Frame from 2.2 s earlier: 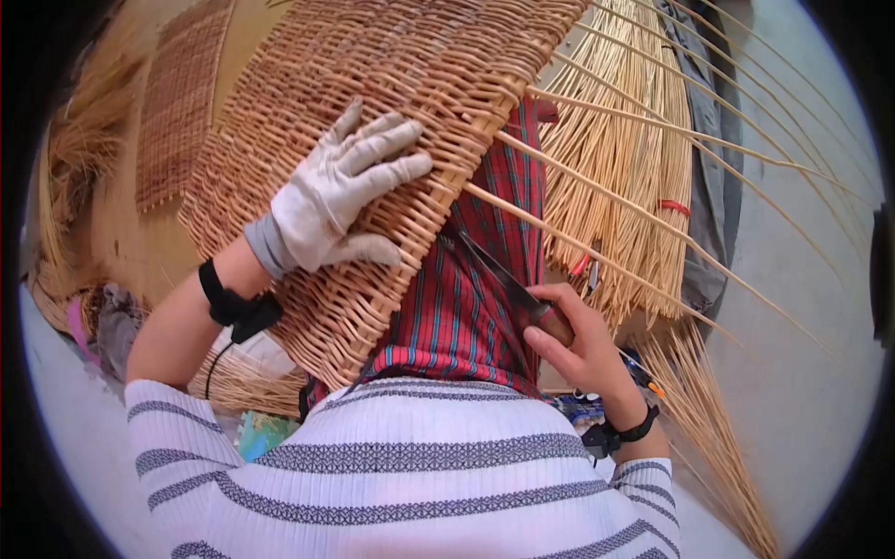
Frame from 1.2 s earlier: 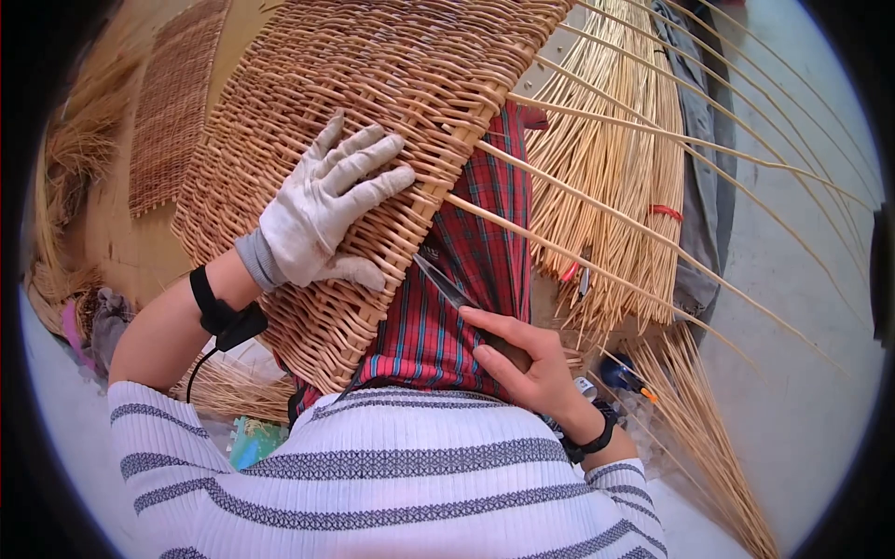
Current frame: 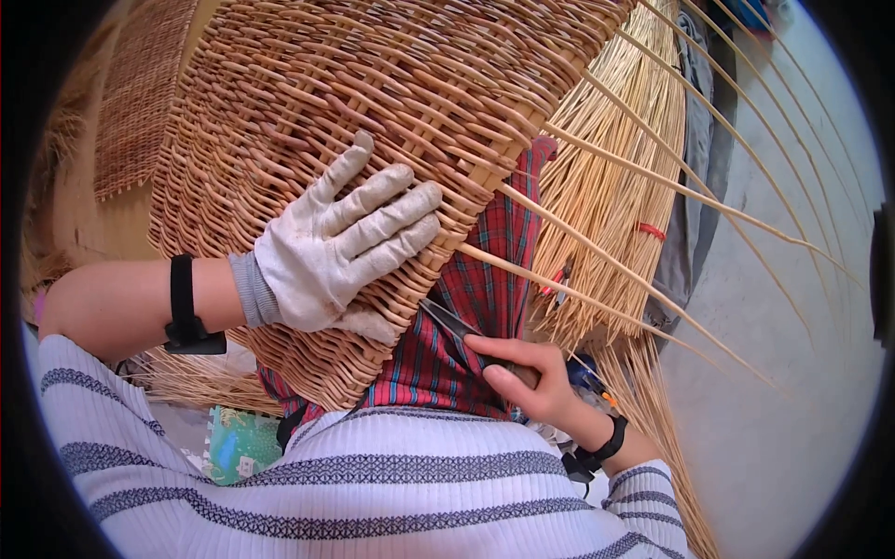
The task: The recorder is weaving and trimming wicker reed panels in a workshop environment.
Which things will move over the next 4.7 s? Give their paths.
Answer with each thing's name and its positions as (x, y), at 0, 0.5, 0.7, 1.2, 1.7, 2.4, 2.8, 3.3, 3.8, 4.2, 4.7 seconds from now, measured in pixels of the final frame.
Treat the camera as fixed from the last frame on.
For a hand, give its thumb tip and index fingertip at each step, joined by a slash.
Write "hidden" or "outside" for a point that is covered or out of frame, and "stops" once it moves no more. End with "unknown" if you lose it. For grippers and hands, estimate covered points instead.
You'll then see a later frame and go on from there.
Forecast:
large woven wicker panel: (357, 98) (355, 109) (339, 99) (418, 73) (390, 140) (430, 108) (427, 31) outside (359, 12) (344, 61) (343, 74)
wooden-handled metal awl: (473, 342) (466, 326) (462, 326) (475, 315) (480, 350) (540, 282) (521, 292) (514, 272) stops
left hand: (386, 344)/(428, 216) (391, 346)/(429, 217) (380, 348)/(413, 219) (373, 318)/(419, 193) (361, 330)/(402, 208) (410, 336)/(398, 220) (402, 329)/(404, 237) (383, 311)/(378, 234) (373, 320)/(363, 255) (384, 310)/(348, 235) (390, 327)/(398, 226)
right hand: (492, 371)/(472, 333) (485, 351)/(465, 324) (482, 358)/(455, 322) (473, 343)/(434, 294) (472, 379)/(428, 298) (536, 283)/(493, 245) (531, 278)/(492, 251) (484, 186)/(506, 168) (544, 178)/(538, 178) (592, 309)/(612, 316) (558, 270)/(539, 262)

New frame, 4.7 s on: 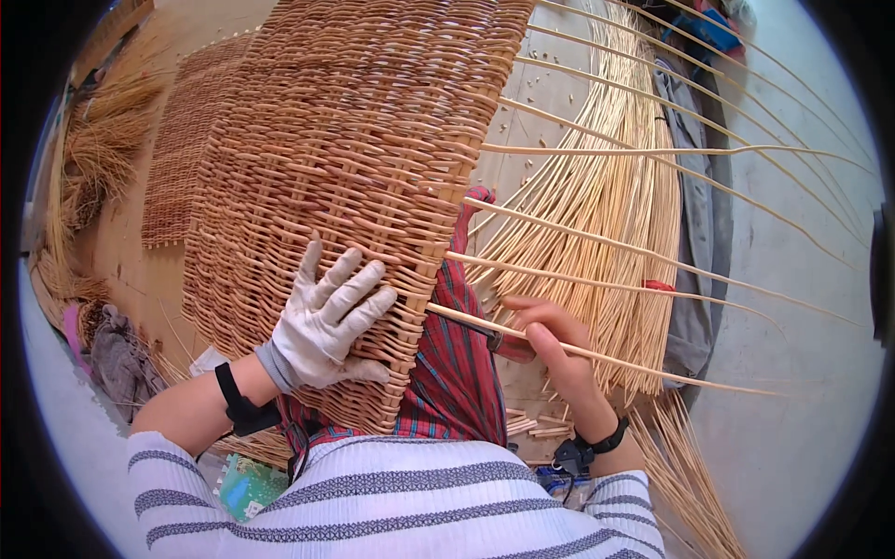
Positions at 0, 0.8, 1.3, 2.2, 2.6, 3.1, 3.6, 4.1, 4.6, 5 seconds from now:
large woven wicker panel: (350, 168) (345, 183) (327, 178) (332, 190) (333, 192) (327, 209) (331, 205) (339, 204) (333, 211) (363, 153)
wooden-handled metal awl: (489, 335) (491, 323) (537, 378) (704, 462) (483, 372) (479, 376) (465, 373) (448, 368) (467, 371) (461, 364)
single pale reed: (594, 356) (626, 340) (602, 314) (589, 331) (596, 329) (591, 329) (574, 342) (566, 331) (568, 341) (566, 342)
left hand: (386, 378)/(391, 288) (390, 377)/(388, 283) (389, 373)/(373, 277) (386, 359)/(381, 282) (392, 373)/(384, 276) (395, 376)/(391, 278) (391, 381)/(397, 291) (389, 384)/(392, 295) (390, 389)/(393, 294) (387, 383)/(378, 294)
right hand: (533, 324)/(515, 319) (486, 351)/(468, 301) (532, 412)/(532, 392) (599, 494)/(609, 461) (503, 408)/(478, 369) (491, 410)/(470, 374) (500, 399)/(467, 377) (487, 391)/(455, 365) (488, 407)/(442, 365) (487, 388)/(436, 363)

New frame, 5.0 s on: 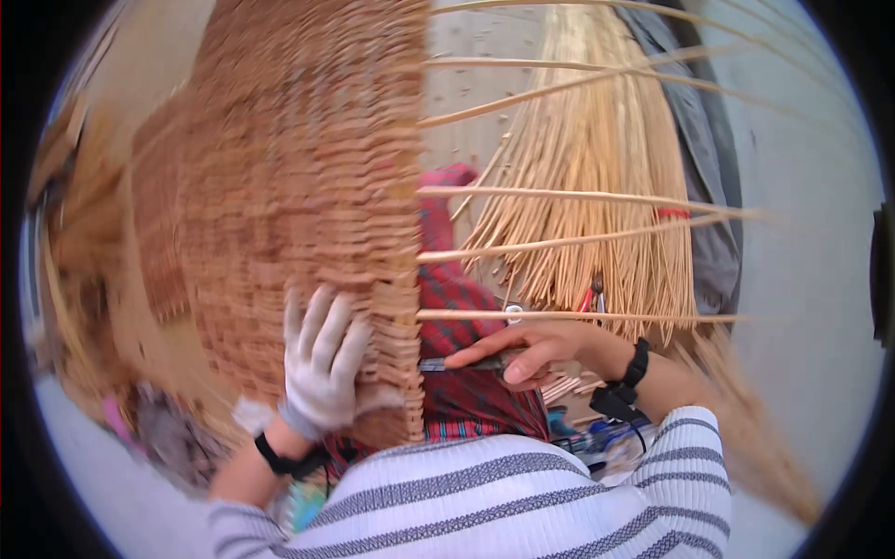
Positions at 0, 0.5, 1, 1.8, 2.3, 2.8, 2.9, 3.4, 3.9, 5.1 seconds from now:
large woven wicker panel: (308, 175) (308, 133) (283, 108) (290, 95) (282, 90) (259, 84) (266, 81) (280, 94) (265, 68) hidden
wooden-handled metal awl: (473, 363) (480, 367) (495, 360) (495, 360) (495, 360) (495, 360) (495, 360) (495, 360) (495, 360) hidden
single pale reed: (580, 316) (636, 326) (638, 312) (634, 311) (623, 337) (621, 349) (618, 352) (620, 362) (613, 356) hidden
left hand: (404, 399)/(365, 317) (383, 420)/(362, 360) (372, 417)/(354, 366) (375, 415)/(357, 365) (373, 421)/(357, 371) (372, 431)/(357, 383) (373, 429)/(356, 379) (377, 420)/(363, 381) (357, 405)/(347, 376) unknown
right hand: (505, 384)/(449, 365) (504, 388)/(444, 377) (480, 291)/(455, 268) (466, 298)/(462, 291) (483, 243)/(506, 228) (474, 230)/(483, 222) (497, 236)/(503, 225) (508, 241)/(515, 230) (522, 213)/(527, 204) (551, 130)/(555, 124)

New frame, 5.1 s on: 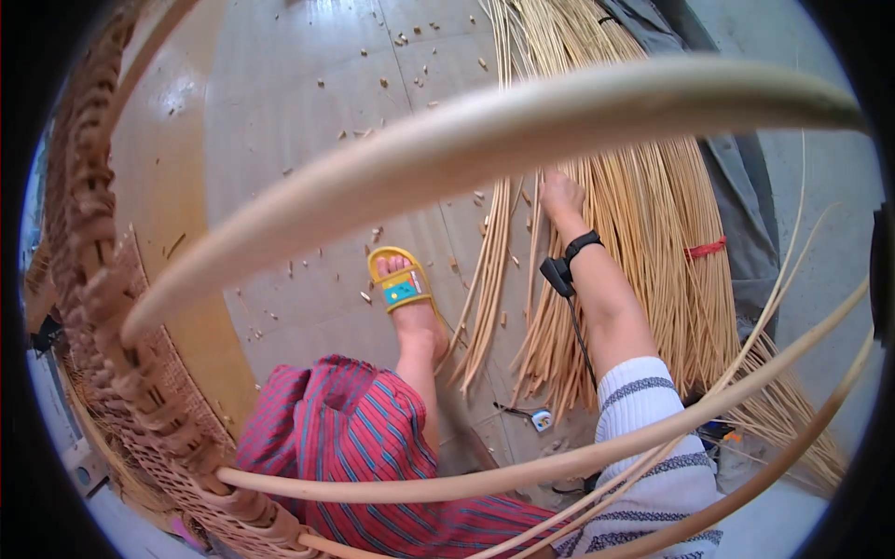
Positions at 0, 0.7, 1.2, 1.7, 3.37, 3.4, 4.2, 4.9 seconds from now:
single pale reed: hidden hidden hidden hidden outside outside (685, 527) (689, 543)
right hand: (544, 179)/(547, 170) (545, 173)/(545, 173) (529, 170)/(541, 169) (488, 267)/(500, 267) (505, 524)/(498, 503) (506, 521)/(500, 499) (492, 558)/(492, 544) (482, 557)/(488, 541)

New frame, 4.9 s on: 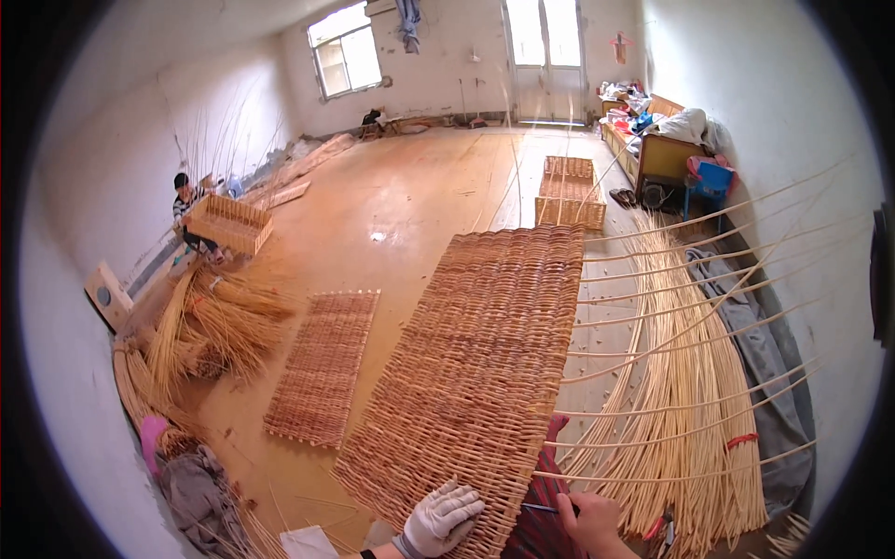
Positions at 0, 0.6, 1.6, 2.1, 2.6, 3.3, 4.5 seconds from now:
large woven wicker panel: (475, 370) (466, 370) (494, 370) (497, 364) (491, 360) (482, 359) (497, 362)
wooden-handled metal awl: (559, 510) (586, 498) (579, 502) stops
single pale reed: (678, 477) (669, 456) (654, 476) (645, 489) (671, 495) (660, 499) (674, 497)
right hand: (563, 500)/(566, 500) (576, 490)/(586, 499) (560, 538)/(559, 538) (547, 511)/(555, 505) (565, 507)/(570, 501) (600, 499)/(619, 484) (526, 539)/(521, 531)

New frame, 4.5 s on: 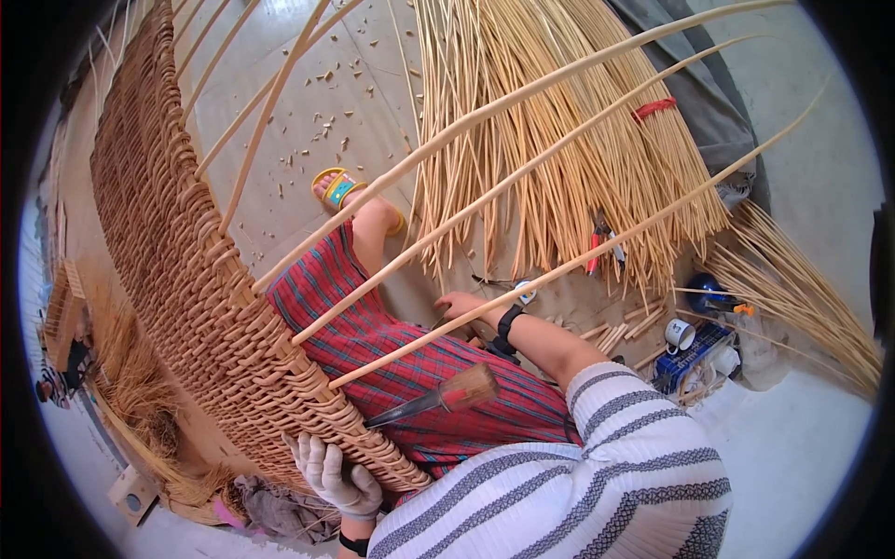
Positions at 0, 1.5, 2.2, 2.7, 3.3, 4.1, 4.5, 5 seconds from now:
large woven wicker panel: (182, 266) (167, 272) (171, 285) (175, 278) (187, 318) (239, 371) (246, 368) (192, 302)
single pale reed: (587, 256) (580, 263) (580, 263) (574, 247) (602, 196) (537, 304) (550, 308) (580, 272)
single pale reed: hidden hidden (478, 164) (483, 137) (604, 469) (583, 373) (597, 385) (666, 314)
left hand: (356, 470)/(332, 447) (346, 478)/(322, 453) (351, 480)/(328, 456) (344, 467)/(325, 446) (339, 456)/(326, 440) (396, 465)/(336, 422) (398, 463)/(344, 419) (401, 452)/(347, 411)
right hand: (446, 320)/(435, 311) (486, 229)/(494, 212) (453, 227)/(456, 216) (488, 201)/(479, 208) (495, 515)/(519, 498) (469, 392)/(463, 393) (440, 399)/(401, 388) (432, 403)/(396, 376)

